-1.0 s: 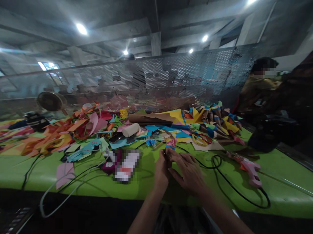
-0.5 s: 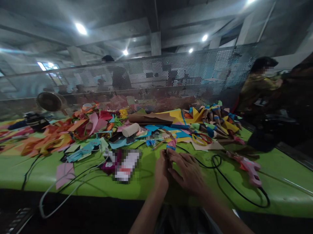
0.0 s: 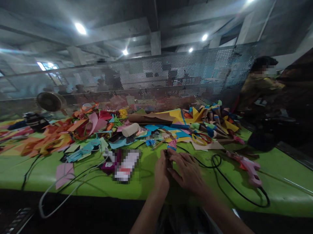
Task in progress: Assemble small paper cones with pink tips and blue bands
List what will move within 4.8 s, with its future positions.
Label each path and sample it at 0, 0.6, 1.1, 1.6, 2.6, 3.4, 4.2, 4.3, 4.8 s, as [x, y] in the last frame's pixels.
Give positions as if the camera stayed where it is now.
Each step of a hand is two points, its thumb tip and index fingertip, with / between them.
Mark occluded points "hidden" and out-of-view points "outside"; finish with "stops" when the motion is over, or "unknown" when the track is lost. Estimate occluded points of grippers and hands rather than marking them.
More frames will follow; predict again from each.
brown paper cone with pink tip and blue band: [171, 149] [170, 148] [165, 147] [165, 146] [166, 147] [166, 145] stops
right hand: [170, 167]/[170, 163] [170, 168]/[169, 162] [179, 162]/[177, 157] [172, 166]/[170, 161] stops

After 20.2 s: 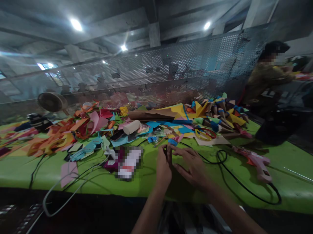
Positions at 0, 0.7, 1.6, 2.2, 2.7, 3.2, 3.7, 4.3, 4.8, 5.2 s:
brown paper cone with pink tip and blue band: [172, 143] [173, 143] [172, 143] [170, 142] [167, 140] [182, 146] [185, 145] [172, 141] stops
left hand: [171, 149]/[170, 148] [172, 154]/[171, 148] [171, 152]/[170, 148] [168, 146]/[169, 147] [166, 146]/[167, 149] [181, 154]/[178, 152] [183, 155]/[183, 154] [175, 149]/[175, 151] stops
right hand: [176, 163]/[172, 154] [175, 162]/[172, 154] [175, 164]/[172, 156] [175, 164]/[172, 156] [179, 159]/[176, 153] [179, 153]/[177, 150] [182, 152]/[178, 149] [181, 158]/[178, 153] [177, 159]/[175, 152] [177, 160]/[174, 153]

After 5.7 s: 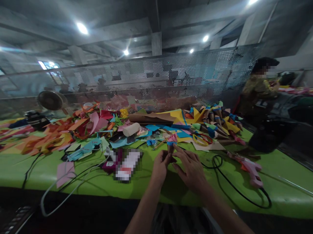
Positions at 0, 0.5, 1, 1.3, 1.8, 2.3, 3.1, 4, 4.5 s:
brown paper cone with pink tip and blue band: [171, 145] [171, 145] [172, 145] [173, 145] [174, 145] [176, 147] [181, 148] [173, 145] [173, 144]
left hand: [173, 153]/[172, 156] [172, 153]/[171, 156] [173, 154]/[171, 156] [173, 154]/[172, 156] [172, 155]/[172, 157] [176, 157]/[174, 155] [181, 159]/[180, 157] [175, 155]/[173, 156] [175, 155]/[172, 158]
right hand: [175, 164]/[172, 157] [174, 164]/[171, 157] [174, 165]/[171, 158] [174, 165]/[171, 159] [174, 165]/[171, 159] [176, 156]/[177, 151] [178, 155]/[177, 153] [177, 162]/[174, 157] [176, 163]/[174, 157]

